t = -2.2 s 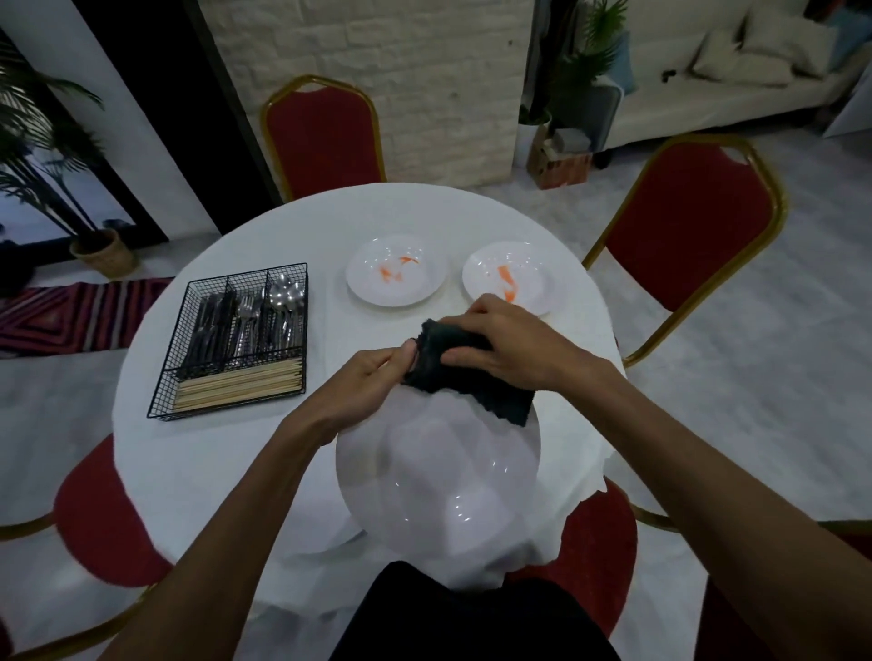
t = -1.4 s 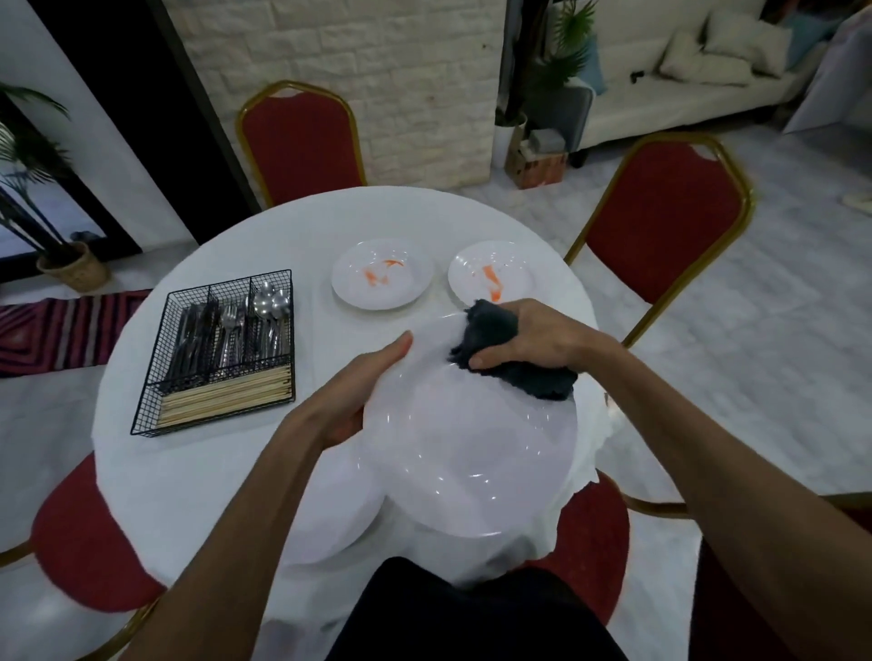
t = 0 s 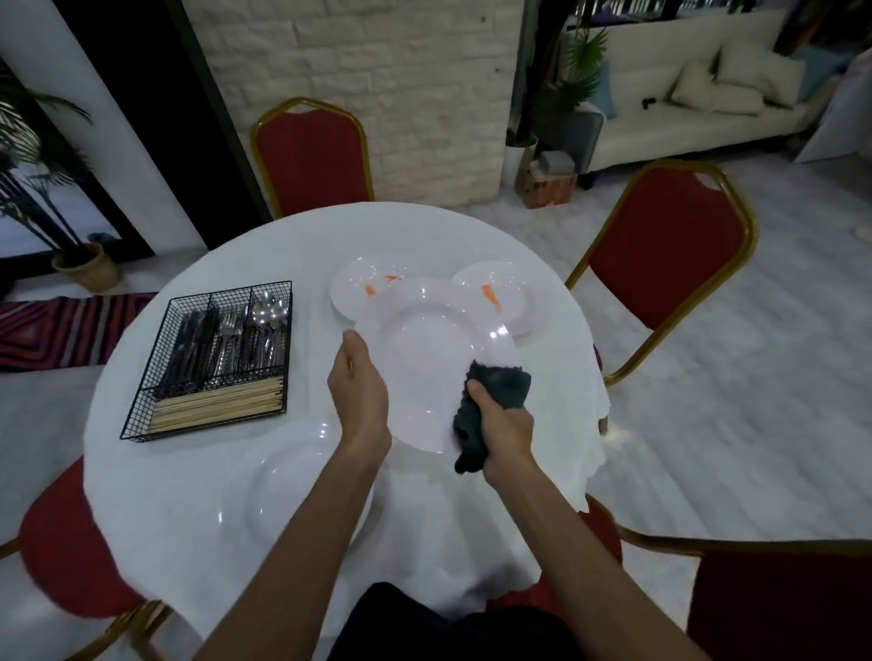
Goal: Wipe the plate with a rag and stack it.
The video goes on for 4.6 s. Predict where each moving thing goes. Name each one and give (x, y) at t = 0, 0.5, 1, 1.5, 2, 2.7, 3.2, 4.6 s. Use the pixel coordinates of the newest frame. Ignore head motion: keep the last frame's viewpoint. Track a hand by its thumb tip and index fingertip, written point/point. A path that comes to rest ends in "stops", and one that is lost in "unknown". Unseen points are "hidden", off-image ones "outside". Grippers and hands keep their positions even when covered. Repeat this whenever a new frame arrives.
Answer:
dark green rag: (486, 406) (508, 389) (494, 396) (411, 466) (411, 438) (461, 403) (422, 454) (377, 443)
white plate: (433, 363) (471, 468) (438, 422) (434, 429) (438, 422) (411, 463) (355, 431) (295, 511)
left hand: (349, 329)/(377, 332) (430, 358)/(446, 384) (351, 376)/(377, 388) (353, 382)/(385, 400) (358, 358)/(378, 374) (387, 359)/(403, 369) (261, 439)/(278, 443) (296, 442)/(297, 439)
right hand: (466, 387)/(476, 399) (469, 386)/(471, 369) (485, 374)/(507, 374) (385, 458)/(374, 414) (375, 450)/(376, 401) (441, 389)/(474, 395) (407, 439)/(423, 439) (362, 420)/(390, 426)

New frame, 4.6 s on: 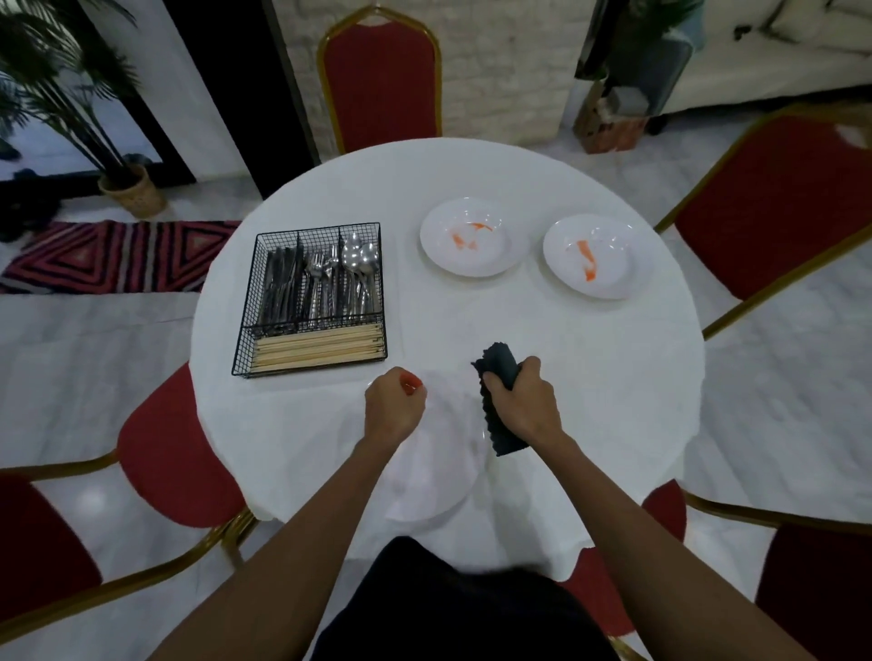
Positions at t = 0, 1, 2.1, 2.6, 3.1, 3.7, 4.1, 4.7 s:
dark green rag: (501, 397) (582, 382) (534, 380) (547, 323) (494, 375) (520, 385) (550, 322) (583, 296)
white plate with small orange smears: (473, 237) (475, 250) (512, 373) (539, 361) (519, 331) (531, 325) (569, 352) (564, 384)
left hand: (418, 388)/(416, 385) (473, 280)/(461, 277) (445, 288)/(464, 323) (474, 276)/(490, 299) (458, 261)/(479, 295) (458, 258)/(476, 269) (495, 267)/(518, 288) (532, 262)/(549, 271)
right hand: (488, 373)/(513, 381) (602, 357)/(586, 363) (511, 398)/(496, 388) (541, 330)/(529, 306) (501, 383)/(476, 360) (521, 399)/(502, 364) (530, 334)/(528, 295) (578, 299)/(599, 254)

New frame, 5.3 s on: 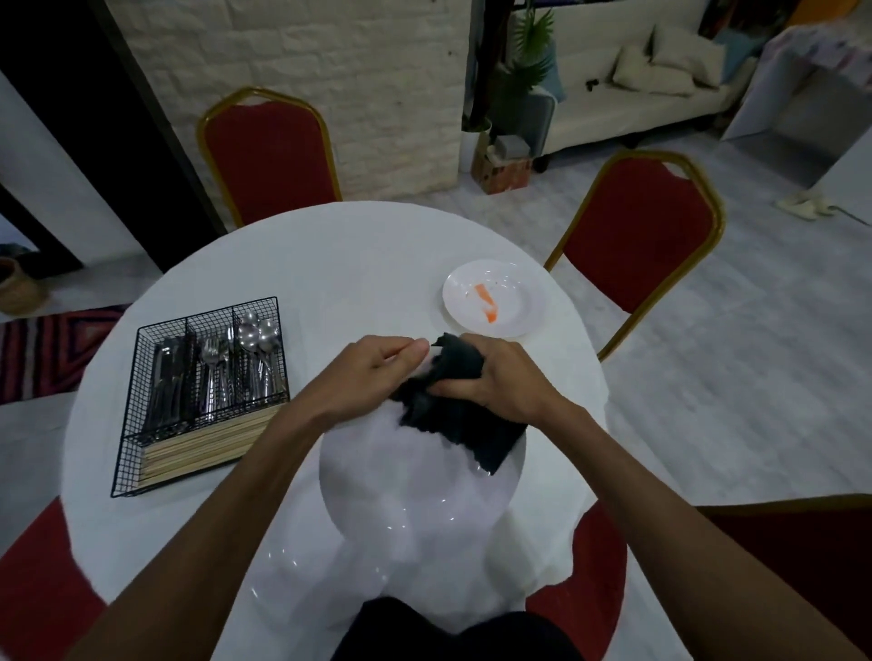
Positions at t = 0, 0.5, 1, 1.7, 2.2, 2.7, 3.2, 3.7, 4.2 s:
dark green rag: (461, 405) (502, 414) (485, 407) (483, 395) (471, 439) (376, 477) (348, 522) (361, 455) (393, 481)
white plate with small orange smears: (422, 461) (442, 414) (451, 391) (435, 424) (419, 408) (416, 469) (387, 484) (330, 532) (356, 547)
left hand: (430, 339)/(420, 378) (366, 344)/(390, 354) (371, 314)/(395, 337) (375, 327)/(389, 347) (321, 367)/(341, 377) (307, 405)/(362, 428) (275, 423)/(319, 442) (267, 408)/(304, 431) (239, 431)/(285, 453)
right hand: (428, 384)/(447, 367) (482, 386)/(491, 378) (490, 374)/(499, 390) (469, 367)/(496, 370) (459, 410)/(487, 419) (356, 470)/(359, 455) (330, 535)/(326, 506) (322, 444)/(347, 421) (355, 476)/(384, 461)

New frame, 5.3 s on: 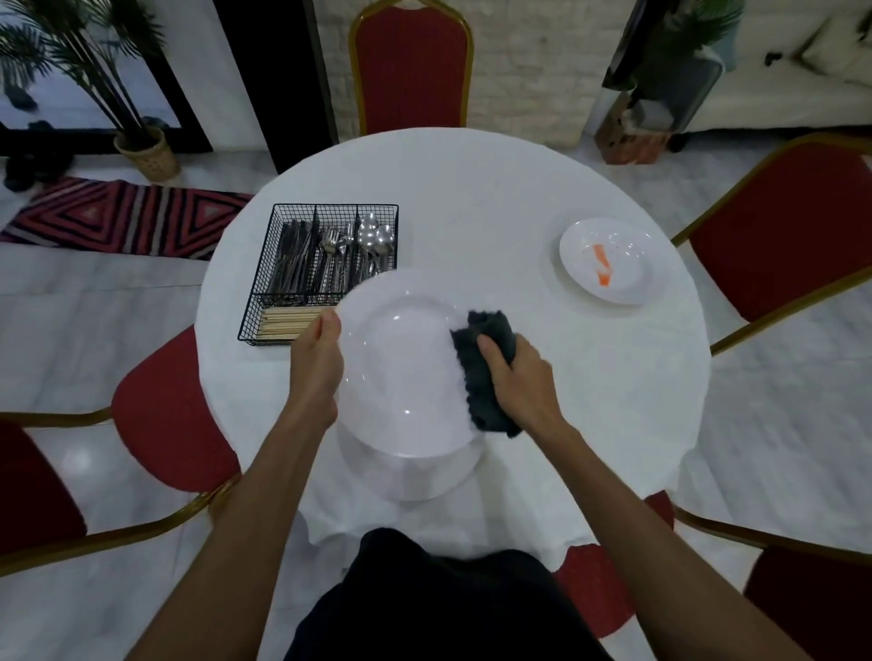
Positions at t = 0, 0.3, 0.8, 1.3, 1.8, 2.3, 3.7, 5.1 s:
dark green rag: (486, 371) (482, 405) (489, 403) (477, 428) (516, 386) (617, 348) (544, 372) (596, 303)
white plate with small orange smears: (416, 364) (415, 417) (412, 426) (409, 429) stops
white plate with an orange streak: (612, 260) (612, 260) (612, 260) (612, 260) (612, 260) (612, 260) (564, 385) (561, 355)
left hand: (332, 311)/(356, 318) (332, 382)/(347, 401) (342, 398)/(336, 397) (336, 401)/(332, 401) (408, 360)/(399, 353) (559, 300)/(550, 303) (480, 328)/(498, 341) (498, 260)/(511, 280)
right hand: (486, 336)/(492, 351) (468, 376)/(483, 398) (484, 372)/(500, 392) (472, 397)/(486, 412) (524, 350)/(521, 367) (648, 317)/(621, 336) (505, 363)/(502, 347) (593, 342)/(598, 288)

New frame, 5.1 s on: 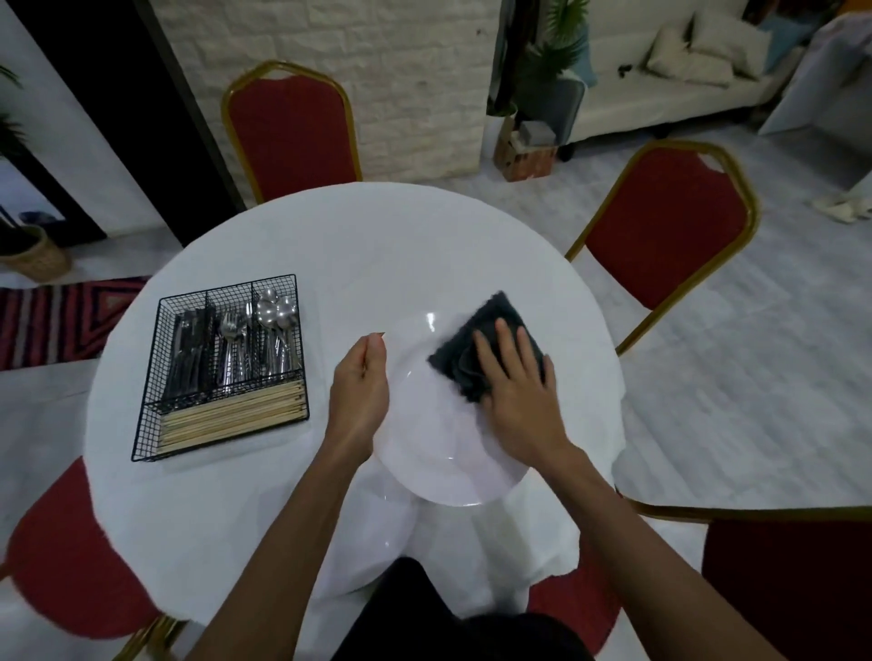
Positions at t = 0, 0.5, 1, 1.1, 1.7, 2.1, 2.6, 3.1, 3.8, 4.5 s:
dark green rag: (485, 349) (491, 380) (503, 409) (503, 414) (517, 392) (516, 393) (532, 389) (475, 418) (490, 347) (495, 409)
white plate with an orange streak: (456, 413) (437, 431) (448, 421) (461, 388) (476, 437) (477, 357) (488, 436) (464, 345) (482, 421) (466, 405)
left hand: (374, 334)/(393, 350) (403, 324)/(422, 332) (412, 311)/(416, 349) (388, 313)/(396, 346) (460, 319)/(473, 367) (390, 309)/(424, 326) (460, 311)/(463, 340) (370, 310)/(398, 321) (400, 325)/(420, 343) (386, 323)/(409, 354)
right hand: (490, 387)/(484, 334) (473, 383)/(499, 367) (491, 382)/(493, 376) (496, 386)/(499, 382) (483, 380)/(493, 364) (511, 367)/(517, 370) (504, 376)/(505, 350) (473, 391)/(474, 393) (492, 367)/(499, 320) (481, 435)/(477, 386)

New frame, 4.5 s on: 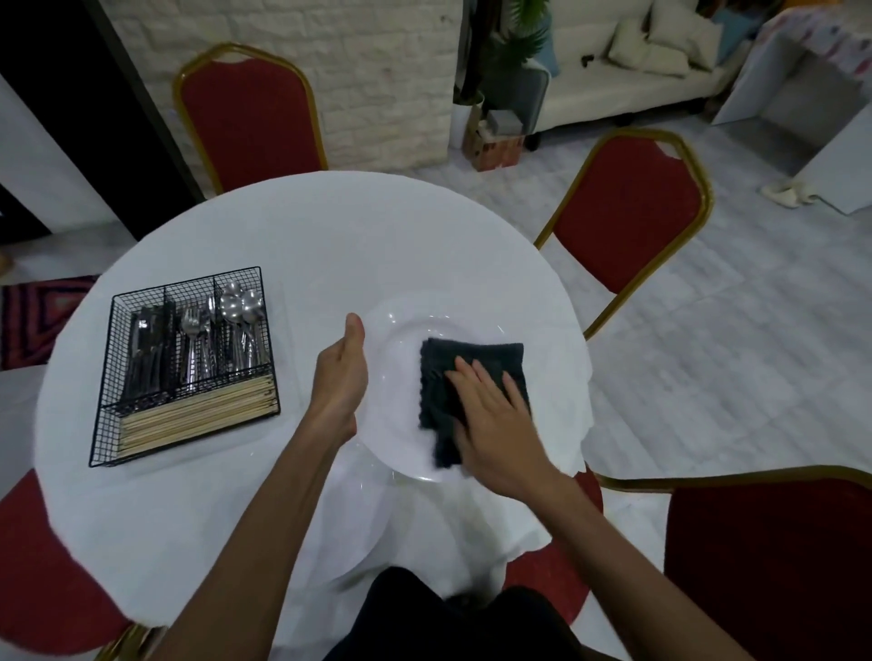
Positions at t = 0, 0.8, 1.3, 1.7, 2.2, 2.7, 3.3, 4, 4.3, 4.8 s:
dark green rag: (469, 393) (437, 385) (477, 413) (461, 389) (471, 410) (479, 387) (461, 381) (429, 415) (379, 468) (343, 383)
white plate with an orange streak: (440, 388) (419, 463) (416, 415) (414, 443) (405, 410) (425, 424) (404, 392) (388, 414) (385, 418) (405, 483)
left hand: (357, 310)/(382, 340) (415, 337)/(428, 372) (329, 356)/(350, 366) (362, 338)/(377, 347) (321, 365)/(349, 370) (362, 327)/(383, 350) (298, 356)/(312, 351) (276, 382)/(289, 383) (275, 399)/(308, 406) (294, 402)/(318, 393)
right hand: (456, 418)/(451, 371) (415, 372)/(449, 369) (462, 407)/(467, 399) (447, 386)/(462, 371) (456, 404)/(464, 395) (464, 377)/(485, 372) (443, 373)/(486, 357) (425, 443)/(400, 419) (365, 502)/(331, 472) (334, 421)/(311, 386)

